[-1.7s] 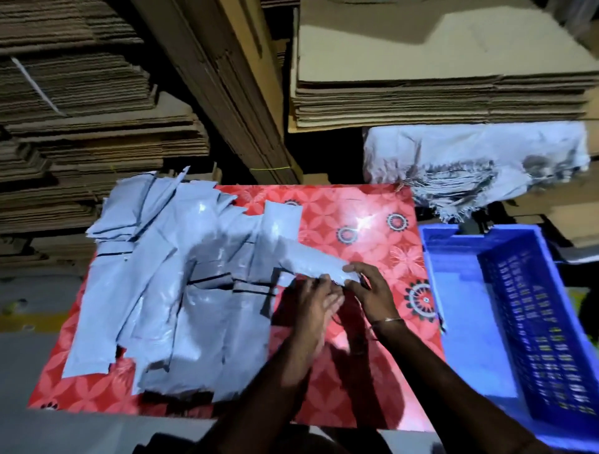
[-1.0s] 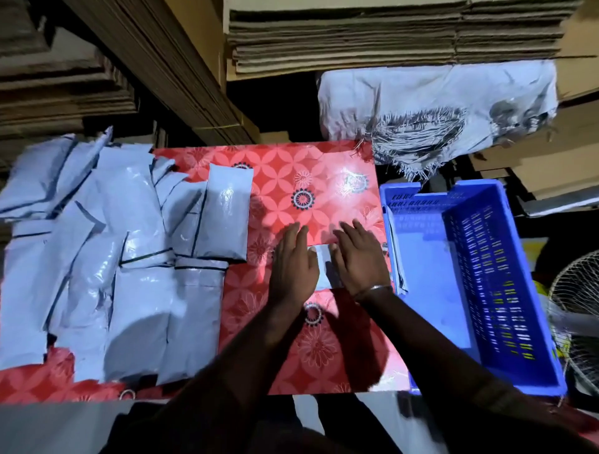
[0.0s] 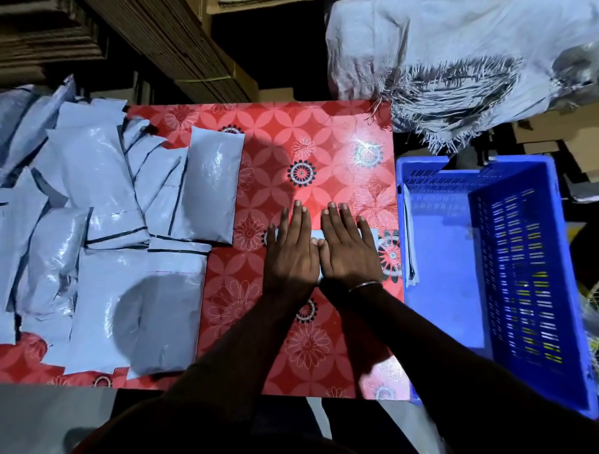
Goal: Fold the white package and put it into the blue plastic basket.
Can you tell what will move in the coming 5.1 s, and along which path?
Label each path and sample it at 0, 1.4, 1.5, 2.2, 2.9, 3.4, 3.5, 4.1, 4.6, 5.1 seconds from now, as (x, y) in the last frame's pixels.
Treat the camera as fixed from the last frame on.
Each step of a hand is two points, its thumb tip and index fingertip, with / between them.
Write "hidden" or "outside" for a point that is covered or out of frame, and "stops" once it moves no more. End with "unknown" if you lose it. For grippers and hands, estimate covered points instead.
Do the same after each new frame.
white plastic mailer package: (319, 253) (337, 260) (336, 262) (328, 260) (330, 257) (341, 265) (345, 266) (402, 282) (449, 257) (420, 233)
left hand: (309, 240)/(300, 211) (308, 289)/(313, 278) (316, 302)/(315, 291) (321, 253)/(310, 224) (321, 252)/(314, 224) (323, 262)/(315, 236) (324, 268)/(316, 244) (390, 294)/(374, 285) (453, 279)/(452, 246) (432, 242)/(423, 223)
right hand: (325, 240)/(329, 211) (362, 288)/(362, 275) (364, 296)/(361, 284) (335, 256)/(335, 227) (337, 254)/(335, 225) (359, 269)/(380, 236) (371, 275)/(397, 245) (404, 299)/(412, 285) (474, 259)/(464, 254) (441, 230)/(428, 237)

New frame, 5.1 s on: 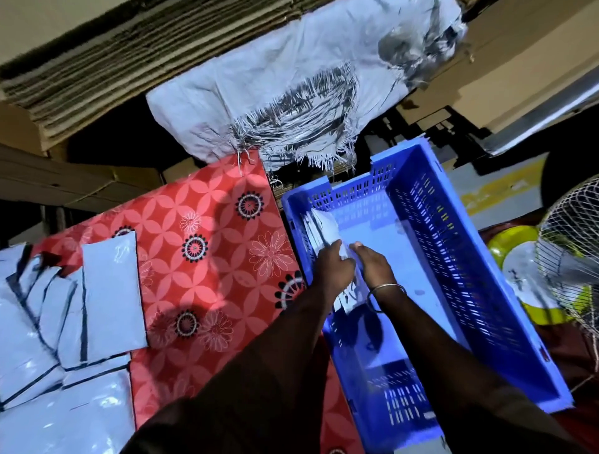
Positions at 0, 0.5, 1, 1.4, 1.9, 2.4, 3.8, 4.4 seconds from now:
white plastic mailer package: (98, 412) (98, 412) (98, 412) (98, 412) (103, 428) (119, 417) (223, 307) (218, 303)
left hand: (348, 262)/(339, 243) (347, 248)/(331, 237) (194, 351)/(195, 337) outside outside/(60, 452) outside (196, 350)/(192, 303) (195, 340)/(193, 296)
right hand: (354, 246)/(345, 257) (354, 248)/(345, 250) (205, 290)/(203, 298) (67, 452)/(78, 437) (80, 446)/(85, 423) (94, 445)/(88, 409) (210, 339)/(215, 303) (198, 334)/(208, 293)

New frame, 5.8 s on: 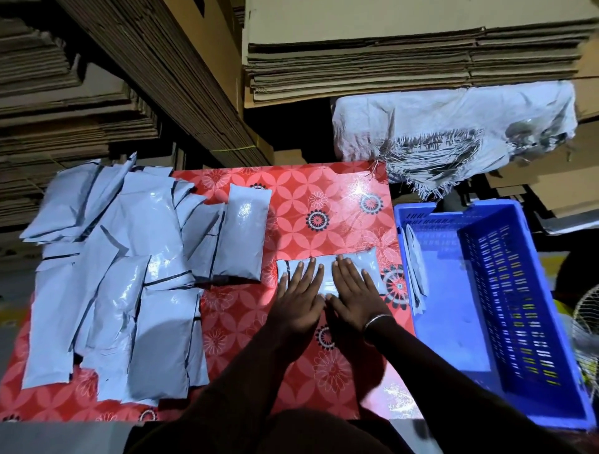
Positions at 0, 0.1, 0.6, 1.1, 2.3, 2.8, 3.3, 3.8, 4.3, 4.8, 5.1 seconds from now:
white plastic mailer package: (328, 275) (327, 276) (320, 275) (331, 270) (331, 275) (342, 273) (359, 295) (432, 293) (412, 267) (420, 257) (432, 266)
left hand: (320, 294)/(321, 265) (317, 291)/(315, 264) (299, 291)/(292, 259) (295, 296)/(307, 282) (326, 289)/(322, 257) (328, 280)/(318, 255) (370, 301)/(353, 292) (459, 304)/(448, 295) (431, 268)/(425, 251) (402, 275)/(403, 261) (254, 309)/(248, 283)
right hand: (330, 293)/(335, 262) (342, 292)/(348, 261) (349, 260)/(345, 247) (361, 285)/(365, 272) (336, 286)/(342, 255) (381, 290)/(399, 263) (387, 304)/(388, 299) (463, 289)/(460, 282) (431, 264)/(429, 255) (429, 246)/(421, 236) (313, 276)/(303, 273)

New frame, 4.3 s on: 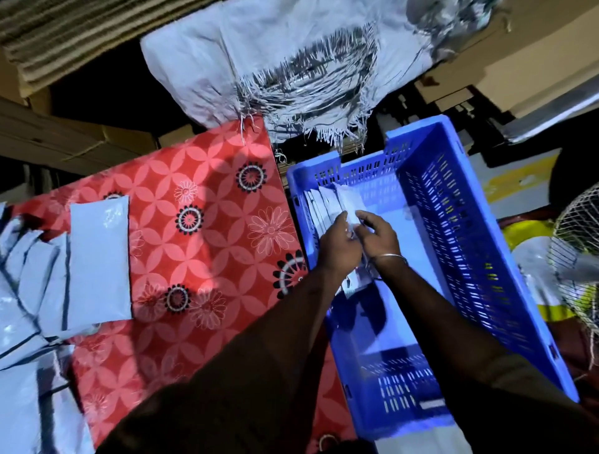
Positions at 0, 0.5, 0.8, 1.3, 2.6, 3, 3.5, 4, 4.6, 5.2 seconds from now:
white plastic mailer package: (21, 412) (21, 412) (21, 412) (27, 416) (211, 326) (204, 327) (220, 305) (219, 310) (232, 316) (230, 344)
left hand: (352, 238)/(344, 215) (283, 273)/(286, 252) (64, 390)/(43, 359) outside (186, 379)/(184, 329) (164, 361)/(169, 321) (199, 301)/(182, 271) (197, 300)/(183, 272) (186, 307)/(175, 276) (196, 346)/(175, 336)
right hand: (356, 229)/(355, 218) (317, 221)/(303, 210) (137, 321)/(124, 319) (14, 446)/(20, 408) (208, 381)/(219, 346) (223, 345)/(210, 341) (214, 299)/(214, 264) (215, 298)/(217, 263) (238, 295)/(241, 260) (249, 324)/(257, 310)

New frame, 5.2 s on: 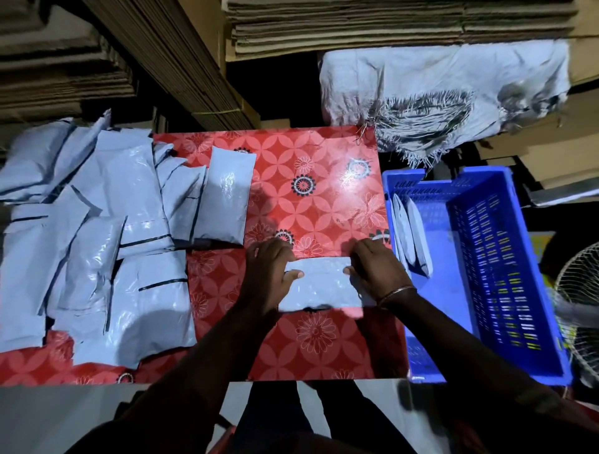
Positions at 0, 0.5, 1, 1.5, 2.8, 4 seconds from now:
white plastic mailer package: (320, 284) (327, 251) (323, 249) (324, 248) (387, 260) (428, 226)
left hand: (302, 275)/(290, 262) (304, 276)/(299, 278) (316, 246)/(309, 220) (315, 244)/(309, 221) (374, 271)/(365, 257) (433, 249)/(433, 231)
right hand: (349, 267)/(358, 259) (362, 277)/(363, 271) (327, 254)/(326, 230) (329, 251)/(328, 226) (397, 270)/(398, 256) (443, 221)/(430, 222)

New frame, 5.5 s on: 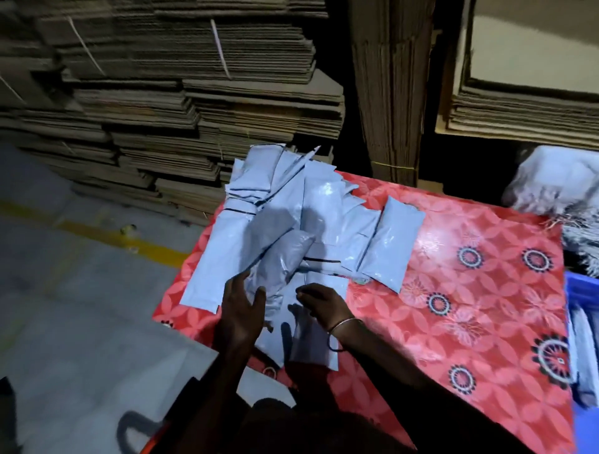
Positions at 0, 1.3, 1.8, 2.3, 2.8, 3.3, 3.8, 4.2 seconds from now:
crinkled white mailer package: (276, 267) (439, 345) (458, 323) (456, 326) (457, 324) (461, 327) (457, 330) (479, 309)
left hand: (260, 291)/(249, 278) (404, 326)/(409, 324) (448, 330)/(451, 303) (443, 346)/(453, 307) (451, 344)/(452, 307) (430, 330)/(439, 301) (437, 328)/(441, 297) (438, 307)/(462, 300)
right hand: (295, 300)/(296, 299) (474, 353)/(461, 346) (492, 320)/(492, 311) (457, 343)/(470, 315) (457, 341)/(468, 314) (494, 356)/(509, 328) (507, 354)/(501, 323) (521, 326)/(528, 321)

